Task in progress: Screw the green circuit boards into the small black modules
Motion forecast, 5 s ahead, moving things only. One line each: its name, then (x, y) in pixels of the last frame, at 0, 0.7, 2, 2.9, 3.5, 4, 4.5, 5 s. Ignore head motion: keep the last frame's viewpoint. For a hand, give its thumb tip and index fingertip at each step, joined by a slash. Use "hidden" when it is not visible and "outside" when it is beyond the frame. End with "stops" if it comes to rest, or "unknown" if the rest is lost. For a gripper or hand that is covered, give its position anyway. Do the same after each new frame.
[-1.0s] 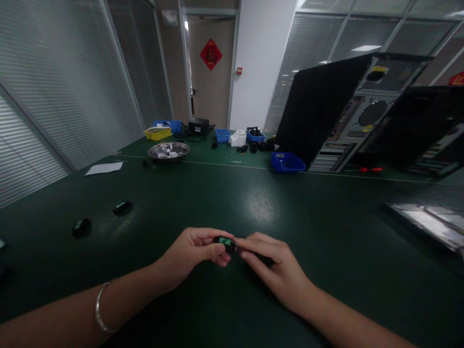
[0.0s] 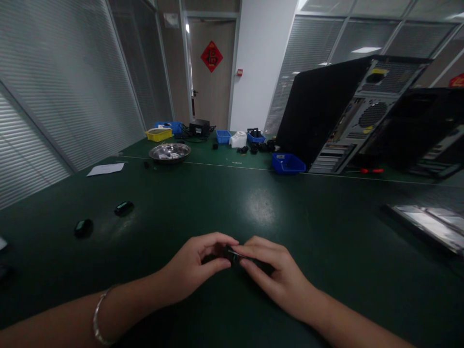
green-handled screwdriver: (259, 264) (259, 255) (257, 258) (257, 260) (262, 251) (246, 217) (252, 230) (259, 240)
small black module: (230, 254) (223, 245) (222, 243) (225, 249) (226, 256) (222, 250) (222, 252) (226, 251)
green circuit board: (226, 242) (226, 246) (224, 242) (226, 229) (226, 229) (228, 233) (231, 236) (233, 240)
left hand: (232, 265)/(240, 246) (229, 258)/(231, 242) (230, 254)/(233, 243) (232, 259)/(233, 249) (235, 267)/(236, 255) (232, 258)/(233, 248) (232, 265)/(233, 250) (231, 262)/(227, 245)
right hand: (243, 263)/(227, 252) (245, 256)/(231, 248) (245, 255)/(228, 246) (243, 255)/(227, 252) (251, 246)/(241, 246) (238, 220)/(234, 213) (236, 233)/(235, 235) (236, 241)/(236, 241)

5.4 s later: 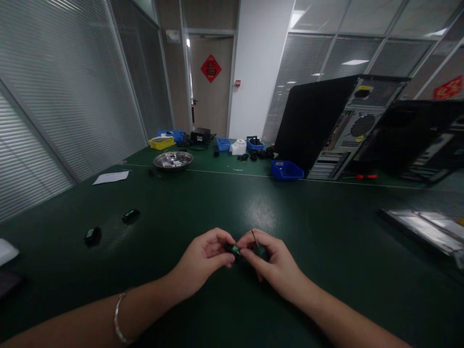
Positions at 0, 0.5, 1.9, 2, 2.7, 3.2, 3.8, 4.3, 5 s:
small black module: (233, 251) (232, 251) (107, 246) stops
small black module: (130, 217) (130, 217) (130, 217) (130, 217) (130, 217) (133, 215) (229, 257) (223, 246) (225, 245)
green circuit board: (236, 249) (234, 249) (109, 245) (109, 245) hidden hidden (105, 244) stops
green circuit board: (128, 215) (128, 215) (128, 215) (128, 215) (128, 215) (133, 213) (235, 257) (228, 245) (227, 243)
left hand: (237, 261)/(234, 247) (237, 261)/(232, 247) (119, 232)/(118, 238) (119, 234)/(117, 239) (102, 249)/(106, 243) (135, 215)/(133, 213) (232, 264)/(238, 258) (228, 251)/(233, 246) (226, 247)/(231, 242)
right hand: (239, 251)/(237, 252) (237, 248)/(235, 249) (237, 249)/(236, 251) (237, 251)/(236, 252) (238, 253)/(235, 253) (239, 254)/(235, 253) (252, 257)/(241, 238) (249, 253)/(236, 241) (253, 250)/(238, 245)

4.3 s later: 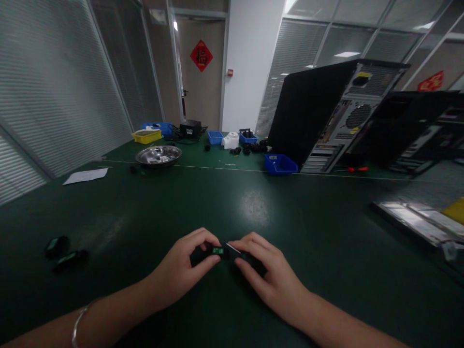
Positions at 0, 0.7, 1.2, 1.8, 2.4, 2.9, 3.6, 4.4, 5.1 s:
green-handled screwdriver: (246, 257) (254, 260) (254, 260) (253, 263) (252, 260) (253, 261) (250, 273) (249, 298) (256, 251)
small black module: (212, 251) (214, 249) (217, 255) (218, 258) (219, 260) (213, 251) (219, 267) (214, 269) (223, 266)
green circuit board: (218, 250) (216, 247) (219, 253) (221, 256) (221, 259) (215, 248) (239, 305) (238, 284) (237, 267)
left hand: (217, 258)/(222, 253) (215, 253)/(221, 247) (218, 260)/(224, 253) (219, 264)/(226, 256) (220, 265)/(226, 258) (215, 256)/(207, 254) (217, 266)/(227, 266) (222, 277)/(229, 269) (222, 275)/(226, 265)
right hand: (240, 261)/(226, 248) (245, 256)/(228, 251) (244, 255)/(227, 250) (243, 258)/(228, 255) (242, 258)/(229, 252) (243, 261)/(230, 253) (239, 271)/(222, 265) (237, 340)/(238, 302) (236, 258)/(234, 255)

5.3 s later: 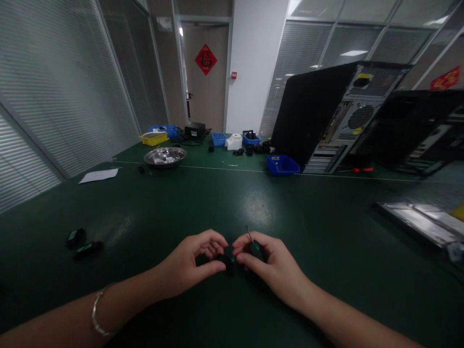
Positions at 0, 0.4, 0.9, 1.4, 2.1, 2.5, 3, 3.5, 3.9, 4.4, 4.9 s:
green-handled screwdriver: (255, 248) (254, 267) (257, 274) (254, 280) (250, 282) stops
small black module: (225, 262) (227, 276) (231, 279) (116, 208) (98, 222) stops
green circuit board: (233, 260) hidden hidden hidden hidden hidden hidden hidden hidden (97, 217) (97, 217)
left hand: (225, 267)/(230, 252) (233, 276)/(237, 254) (236, 292)/(237, 267) (125, 213)/(126, 206) (92, 221)/(98, 211) (97, 218)/(108, 217) (97, 217)/(103, 216) (91, 218)/(100, 216) (85, 219)/(99, 214) (83, 253)/(94, 236) (75, 241)/(78, 223)
right hand: (236, 256)/(233, 252) (236, 274)/(229, 276) (235, 277)/(232, 276) (234, 284)/(228, 285) (232, 285)/(226, 287) (233, 286)/(226, 290) (233, 287)/(226, 291) (233, 286)/(226, 290) (232, 288)/(223, 286) (232, 290)/(220, 281) (232, 290)/(220, 283)

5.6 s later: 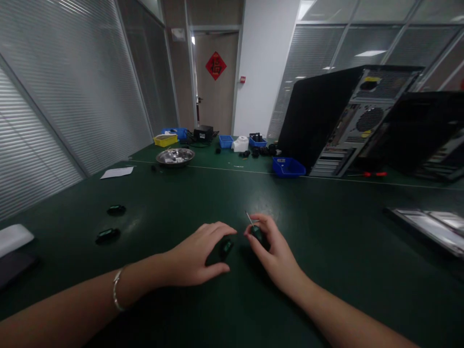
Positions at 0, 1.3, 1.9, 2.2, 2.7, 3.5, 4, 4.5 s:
green-handled screwdriver: (256, 231) (251, 241) (252, 233) (253, 230) (251, 236) (251, 244) (252, 233) (254, 225)
small black module: (225, 248) (219, 233) (220, 236) (221, 245) (221, 240) (223, 241) (223, 240) (217, 249)
green circuit board: (227, 246) (222, 232) (222, 234) (223, 245) (225, 241) (225, 240) (231, 237) (231, 237)
left hand: (229, 269)/(240, 236) (218, 236)/(225, 231) (220, 239)/(225, 236) (224, 260)/(226, 240) (219, 245)/(226, 242) (220, 244)/(226, 241) (221, 245)/(226, 237) (215, 254)/(219, 250)
right hand: (249, 235)/(250, 219) (244, 242)/(233, 235) (246, 236)/(236, 229) (247, 232)/(238, 225) (245, 237)/(233, 230) (243, 246)/(229, 240) (246, 235)/(235, 229) (254, 231)/(251, 214)

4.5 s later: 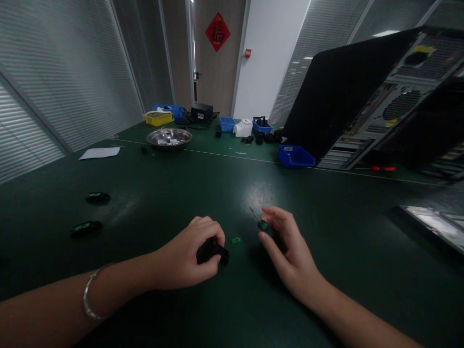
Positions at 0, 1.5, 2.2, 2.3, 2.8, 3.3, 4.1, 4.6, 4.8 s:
green-handled screwdriver: (264, 227) (263, 255) (260, 289) (263, 284) (262, 286) (261, 280) (260, 282) (252, 263) (255, 255)
small black module: (86, 229) (86, 229) (86, 229) (86, 229) (86, 229) (86, 229) (84, 232) (154, 231) (203, 232)
small black module: (219, 253) (232, 286) (214, 278) (179, 258) (51, 224) (52, 228) stops
green circuit board: (83, 226) (83, 226) (83, 226) (83, 226) (83, 226) (83, 226) (83, 228) (153, 230) (203, 231)
green circuit board: (236, 240) hidden (213, 254) (181, 241) hidden hidden hidden (47, 226) (47, 226)
left hand: (215, 259)/(220, 254) (228, 296)/(243, 257) (217, 271)/(226, 241) (187, 255)/(198, 228) (71, 221)/(73, 205) (48, 232)/(62, 221) (82, 243)/(95, 220) (146, 242)/(163, 229) (206, 243)/(221, 236)
right hand: (264, 233)/(261, 214) (240, 258)/(236, 254) (243, 282)/(223, 254) (245, 278)/(225, 256) (243, 281)/(227, 282) (242, 280)/(226, 278) (243, 280)/(229, 279) (242, 274)/(234, 243) (248, 264)/(239, 249)

